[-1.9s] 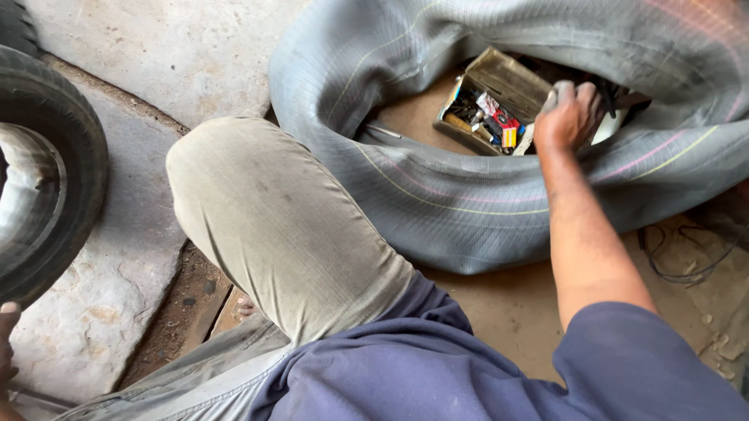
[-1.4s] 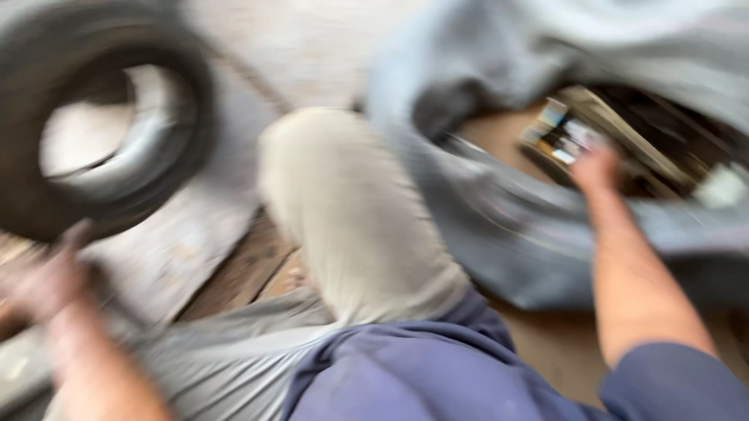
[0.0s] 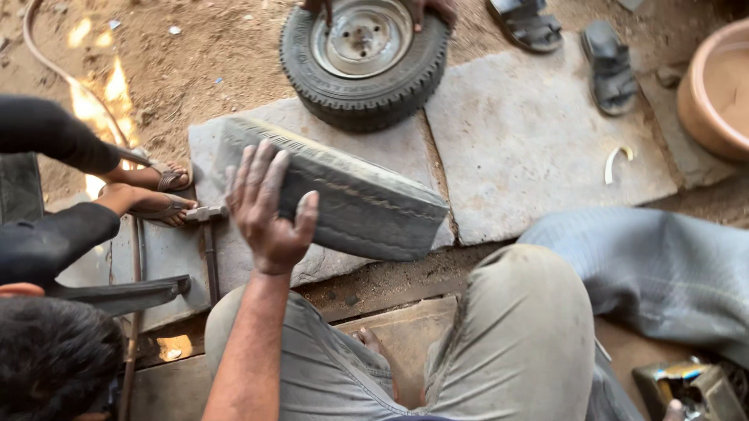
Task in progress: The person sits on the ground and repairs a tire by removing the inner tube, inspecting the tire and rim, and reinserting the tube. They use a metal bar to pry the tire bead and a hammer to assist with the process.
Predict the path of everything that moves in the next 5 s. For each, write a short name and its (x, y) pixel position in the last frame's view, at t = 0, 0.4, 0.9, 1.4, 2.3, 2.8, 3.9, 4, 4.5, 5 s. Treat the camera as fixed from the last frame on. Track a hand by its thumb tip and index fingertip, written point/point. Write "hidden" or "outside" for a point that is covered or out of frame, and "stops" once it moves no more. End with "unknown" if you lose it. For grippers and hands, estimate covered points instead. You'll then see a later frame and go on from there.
worn black rimless tire: (334, 191) (298, 204) (220, 219) (185, 166) (167, 175) (231, 169) (231, 152) stops
wheel with silver rim: (363, 53) (363, 53) (363, 53) (336, 54) (370, 99) (432, 140) (418, 129) stops
small hinged metal toolbox: (688, 393) (665, 393) hidden hidden hidden hidden hidden hidden hidden hidden
tire's rubber inner tube: hidden hidden hidden hidden (211, 171) hidden (270, 155) stops
left hand: (307, 189)/(285, 152) (278, 192)/(256, 156) (278, 209)/(230, 181) (157, 144)/(124, 110) (125, 141)/(99, 107) (205, 112)/(177, 99) (190, 107)/(177, 82) (189, 105)/(175, 81) (190, 96)/(175, 84) (197, 96)/(182, 79)
right hand: (663, 370)/(676, 375) (682, 336)/(697, 336) (460, 180)/(466, 164) (330, 137)/(331, 85) (387, 189)/(373, 138) (495, 184)/(481, 157) (392, 155)/(408, 141) (392, 155)/(408, 141) (404, 147)/(416, 148) (424, 120)/(418, 111)

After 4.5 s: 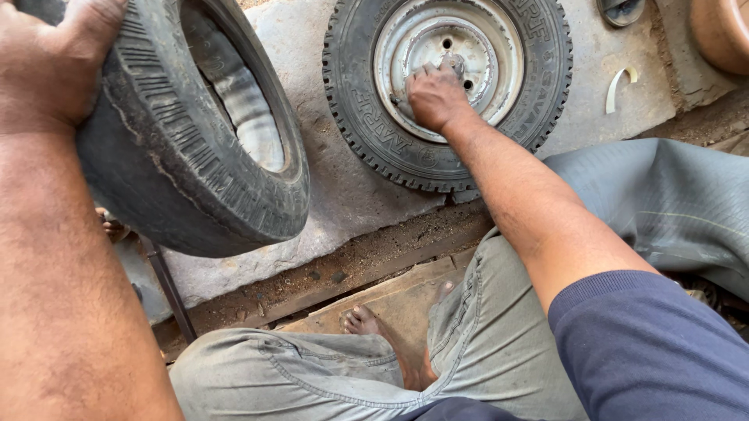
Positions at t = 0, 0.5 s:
right hand: (411, 97)/(425, 99) (437, 61)/(428, 49)

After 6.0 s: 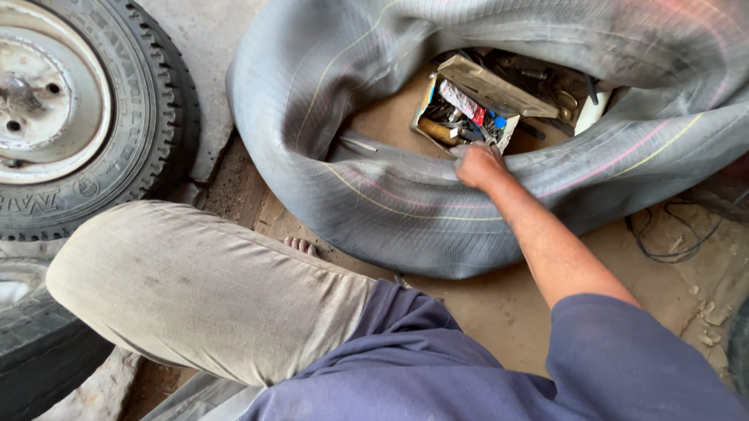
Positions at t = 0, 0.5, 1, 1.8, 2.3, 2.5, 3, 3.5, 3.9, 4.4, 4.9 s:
worn black rimless tire: hidden hidden (36, 349) outside outside outside outside (50, 283) (96, 241) (100, 230) (95, 231)
small hinged metal toolbox: (474, 108) (476, 114) (476, 116) (489, 133) (492, 140) (477, 148) (494, 113) stops
thin bent metal valve tool: hidden hidden hidden hidden hidden hidden hidden (51, 323) (66, 272) (94, 266) (104, 265)
right hand: (460, 162)/(454, 149) (462, 163)/(468, 130) (455, 167)/(449, 148) (436, 156)/(437, 146) (451, 161)/(467, 152) (446, 168)/(460, 160) (463, 96)/(460, 79) outside (67, 283)/(82, 277) (102, 272)/(105, 266) (112, 272)/(115, 266)

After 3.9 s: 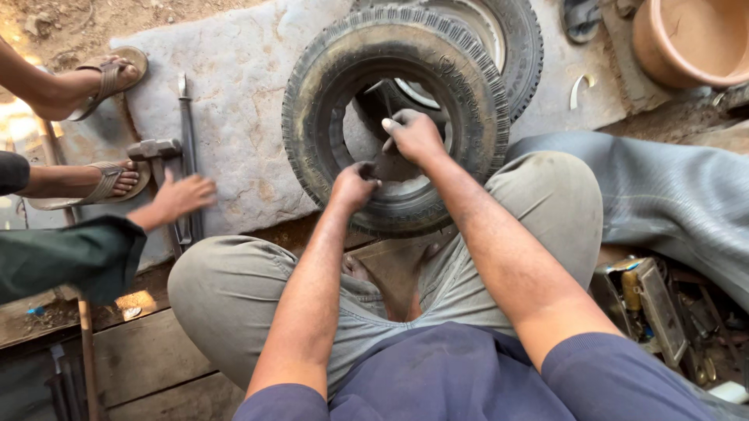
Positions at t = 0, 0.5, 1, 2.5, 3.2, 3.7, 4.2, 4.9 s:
worn black rimless tire: (396, 119) (397, 114) (402, 113) (400, 110) stops
thin bent metal valve tool: (389, 119) (381, 129) (382, 134) (378, 135) (382, 136) (380, 130) stops
left hand: (380, 184)/(373, 166) (367, 169)/(362, 153) (367, 169)/(363, 145) (379, 156)/(368, 135) (378, 153)/(369, 134) (380, 152)/(365, 133) (374, 158)/(365, 130) (374, 162)/(361, 128)
right hand: (383, 125)/(386, 129) (381, 136)/(382, 135) (382, 141)/(382, 140) (372, 120)/(375, 114) (372, 135)/(378, 128) (372, 132)/(372, 134) (373, 129)/(375, 130) (371, 132)/(378, 133)

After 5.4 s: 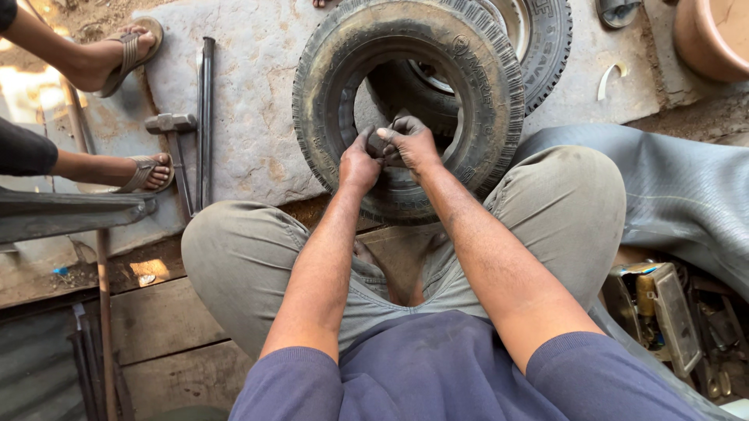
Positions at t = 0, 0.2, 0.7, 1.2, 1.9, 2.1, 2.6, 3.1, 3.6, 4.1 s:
worn black rimless tire: (406, 108) (407, 109) (409, 109) (403, 117) (403, 117) (403, 117) (421, 112) (363, 136) (299, 131) (268, 114)
left hand: (382, 163)/(370, 124) (382, 164)/(371, 124) (382, 155)/(369, 117) (205, 142)/(162, 104) (305, 323)/(308, 328) (265, 304)/(263, 307) (223, 185)/(198, 166) (380, 177)/(293, 125) (283, 166)/(208, 125) (208, 54)/(159, 81)
right hand: (380, 130)/(387, 130) (388, 129)/(386, 127) (391, 117)/(387, 110) (363, 144)/(363, 142) (388, 149)/(389, 147) (450, 103)/(451, 93) (551, 75)/(517, 84) (475, 81)/(449, 75) (401, 139)/(375, 99) (403, 112)/(387, 98)

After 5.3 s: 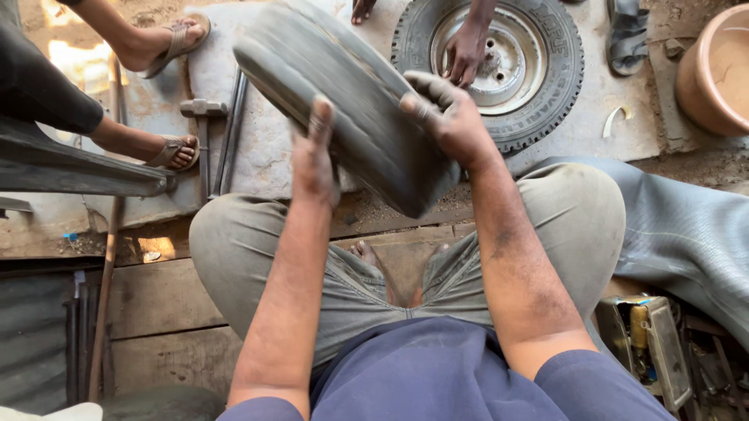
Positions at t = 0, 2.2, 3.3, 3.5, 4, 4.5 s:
worn black rimless tire: (349, 108) (465, 87) (441, 121) (437, 122) (434, 121) (425, 123)
tire's rubber inner tube: hidden (418, 167) (416, 189) (415, 195) (399, 180) (413, 177)
left hand: (332, 108)/(286, 114) (532, 39)/outside (516, 82)/(471, 7) (492, 64)/outside (476, 63)/(433, 0) (458, 64)/(417, 21)
right hand: (408, 99)/(410, 73) (457, 91)/(443, 74) (423, 150)/(419, 143) (419, 189)/(416, 187) (405, 181)/(422, 164) (398, 217)/(397, 216)

